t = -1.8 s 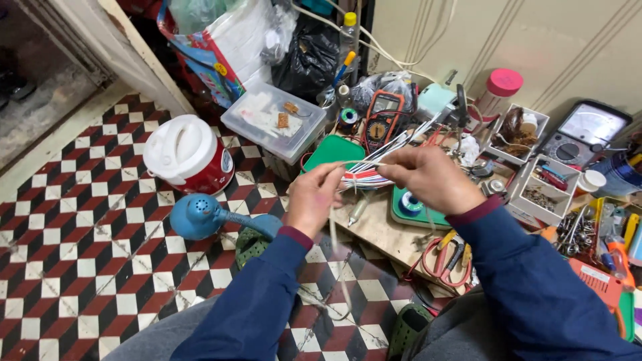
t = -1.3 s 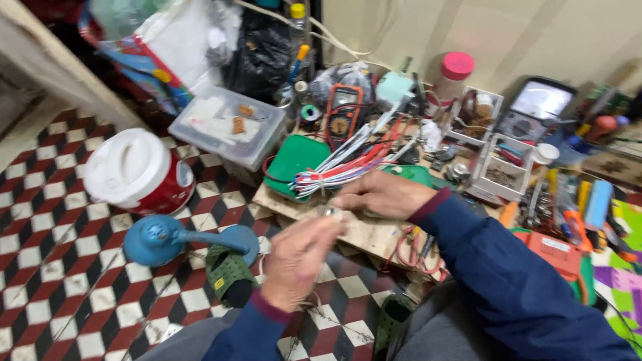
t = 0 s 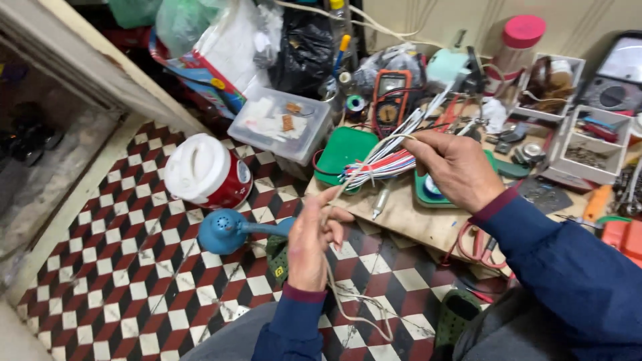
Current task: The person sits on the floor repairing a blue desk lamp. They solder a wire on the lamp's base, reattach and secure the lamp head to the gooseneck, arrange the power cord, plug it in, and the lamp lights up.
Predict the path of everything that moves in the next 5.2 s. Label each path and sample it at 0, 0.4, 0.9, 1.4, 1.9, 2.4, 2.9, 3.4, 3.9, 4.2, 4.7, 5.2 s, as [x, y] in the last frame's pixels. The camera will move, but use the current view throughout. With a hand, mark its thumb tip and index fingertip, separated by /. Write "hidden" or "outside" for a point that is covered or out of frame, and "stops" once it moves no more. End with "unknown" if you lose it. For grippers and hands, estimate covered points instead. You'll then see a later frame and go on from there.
blue gooseneck desk lamp: [235, 230] [235, 230] [235, 230] [235, 230] [235, 230] [235, 230] [235, 230] [235, 234] [239, 227] [243, 224] [237, 219] [240, 211]
off-white power cord with plug: [346, 186] [339, 174] [349, 214] [292, 193] [312, 134] [376, 205] [409, 229] [380, 173] [366, 173] [375, 178] [372, 202] [366, 240]
left hand: [307, 199]/[335, 189] [323, 191]/[337, 177] [334, 245]/[352, 232] [250, 230]/[259, 207] [302, 236]/[311, 229] outside/[290, 351] [274, 293]/[261, 273] [299, 262]/[277, 222] [301, 250]/[281, 214] [305, 250]/[285, 211] [299, 244]/[286, 238] [245, 215]/[214, 191]
right hand: [409, 144]/[407, 165] [368, 191]/[380, 212] [390, 161]/[383, 170] [360, 242]/[366, 256] [380, 127]/[384, 133] [353, 139]/[359, 141] [354, 173]/[351, 169] [352, 179]/[349, 177] [343, 182]/[340, 180] [349, 186]/[344, 182] [343, 187]/[340, 184] [341, 200]/[343, 193]

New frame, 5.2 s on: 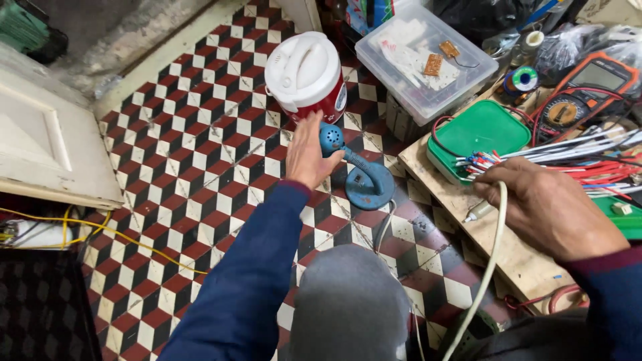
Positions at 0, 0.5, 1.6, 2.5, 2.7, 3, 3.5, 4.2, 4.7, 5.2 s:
blue gooseneck desk lamp: [341, 148] [341, 166] [385, 144] [365, 158] [368, 158] [367, 156] [373, 160] [371, 160] [370, 160] [338, 155]
off-white power cord with plug: [494, 256] [515, 266] [541, 267] [517, 272] [519, 270] [516, 270] [519, 274] [533, 273] [598, 258] [455, 274]
left hand: [340, 153]/[320, 113] [338, 170]/[320, 142] [394, 156]/[397, 122] [358, 171]/[355, 135] [357, 170]/[362, 135] [357, 170]/[362, 133] [369, 168]/[379, 145] [361, 167]/[368, 146] [366, 164]/[374, 151] [376, 195]/[396, 166]
right hand: [485, 194]/[487, 185] [522, 195]/[521, 181] [513, 209]/[501, 198] [510, 216]/[506, 204] [501, 218]/[499, 208] [499, 220]/[496, 209] [504, 225]/[499, 212] [516, 226]/[509, 210] [539, 190]/[529, 173] [399, 228]/[380, 200]

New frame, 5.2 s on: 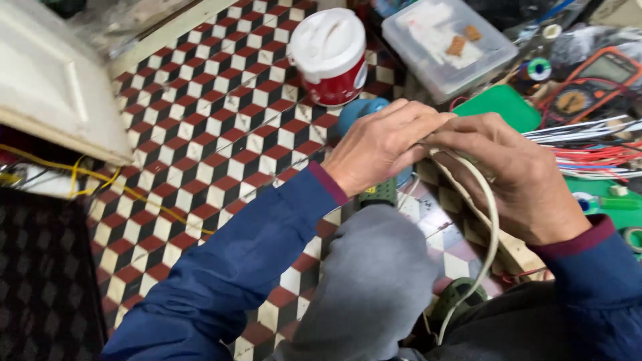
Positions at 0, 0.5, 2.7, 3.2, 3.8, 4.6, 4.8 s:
blue gooseneck desk lamp: [363, 115] [363, 115] [363, 115] [363, 115] [363, 115] [390, 132] [394, 133]
off-white power cord with plug: [492, 211] [344, 136] [295, 241] [291, 240] [459, 248] stops
left hand: [419, 146]/[448, 113] [281, 165]/[280, 161] [272, 207]/[270, 205] [277, 211]/[272, 208] [319, 184]/[325, 183] [415, 146]/[404, 143] [403, 156]/[394, 151]
right hand: [447, 165]/[434, 137] [378, 186]/[367, 167] unknown

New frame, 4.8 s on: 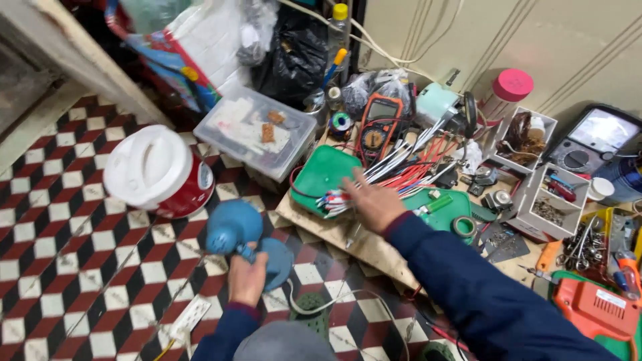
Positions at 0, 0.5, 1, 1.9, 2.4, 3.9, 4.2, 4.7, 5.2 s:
blue gooseneck desk lamp: [241, 239] [235, 244] [247, 232] [241, 231] [241, 231] [222, 247] [206, 236] [255, 174] [277, 168]
bundle of red, white and blue wires: [396, 172] [399, 144] [636, 192] [290, 126] [281, 26] [262, 66] stops
plastic box with green lid: [323, 178] [323, 178] [323, 178] [323, 178] [323, 178] [323, 178] [327, 184] [348, 187] [351, 191]
left hand: [262, 253]/[255, 248] [253, 253]/[238, 266] [259, 252]/[241, 255] [307, 159]/[294, 142] [285, 54]/[257, 11] [232, 259]/[225, 259] [203, 251]/[200, 251] [228, 172]/[231, 199] [271, 159]/[259, 180]
right hand: [356, 212]/[345, 179] [404, 156]/[410, 127] outside [338, 238]/[346, 200] [414, 280]/[403, 259] [297, 244]/[298, 234] [283, 208]/[284, 200] [321, 221]/[321, 220] [338, 233]/[340, 234]

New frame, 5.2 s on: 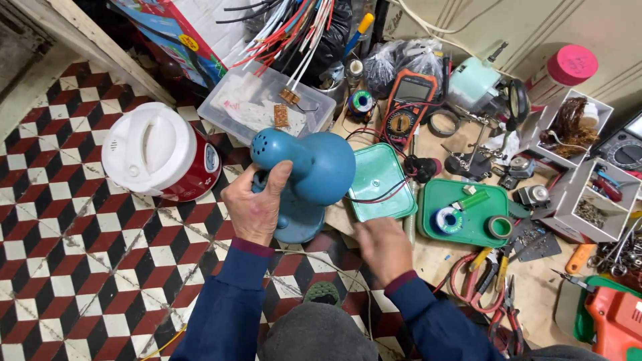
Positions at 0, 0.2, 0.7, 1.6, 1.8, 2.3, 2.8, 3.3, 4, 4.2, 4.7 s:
blue gooseneck desk lamp: [303, 172] [307, 175] [316, 170] [385, 154] [380, 158] [366, 156] [371, 137] [371, 135] [384, 141] stops
plastic box with green lid: [379, 183] [376, 185] [376, 204] [381, 236] stops
red and black multimeter leads: [381, 197] [381, 197] [381, 197] [381, 197] [381, 197] [381, 197] [381, 197] [381, 197] [392, 202] [401, 188] [390, 183]
left hand: [295, 160]/[281, 182] [297, 164]/[284, 183] [303, 159]/[293, 177] [367, 133]/[349, 149] [331, 145]/[338, 145] [331, 219]/[322, 196] [340, 199]/[334, 178] [337, 196]/[336, 174] [350, 164]/[362, 159] [351, 149]/[346, 150] [354, 153]/[350, 153]
right hand: [363, 229]/[365, 229] [393, 212]/[395, 224] [389, 233]/[388, 240] [380, 278]/[372, 287] [382, 274]/[372, 277] [361, 165]/[387, 112] [370, 150]/[392, 102] [374, 146]/[392, 103] [519, 234]/[554, 192] [523, 235]/[558, 194] [515, 240]/[532, 205]

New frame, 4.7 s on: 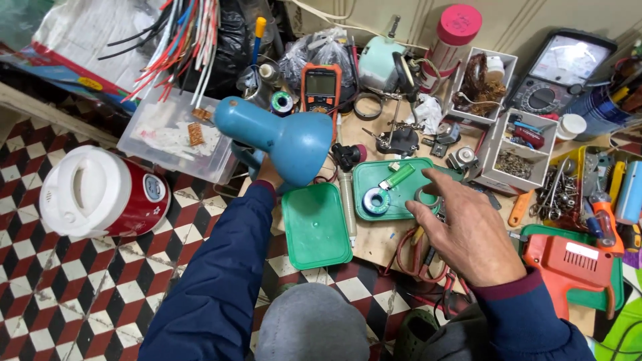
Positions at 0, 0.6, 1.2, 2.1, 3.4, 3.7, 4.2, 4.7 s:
blue gooseneck desk lamp: [276, 140] [276, 140] [276, 140] [276, 140] [276, 140] [257, 118] [266, 108] [262, 106]
plastic box with green lid: [316, 226] [316, 226] [316, 226] [320, 219] [297, 208] stops
red and black multimeter leads: [327, 175] [320, 170] [313, 165] stops
left hand: [293, 154]/[292, 154] [292, 180]/[297, 160] [290, 177]/[298, 165] [322, 263]/[326, 226] [241, 176]/[232, 156] [231, 148]/[210, 122] [239, 140]/[232, 140] [242, 142]/[230, 141]
right hand: [415, 208]/[428, 171] [415, 221]/[428, 187] [413, 220]/[418, 189] [531, 238]/[546, 206] [317, 214]/[321, 152] [282, 142]/[291, 93] [299, 126]/[297, 87] [294, 122]/[289, 85]

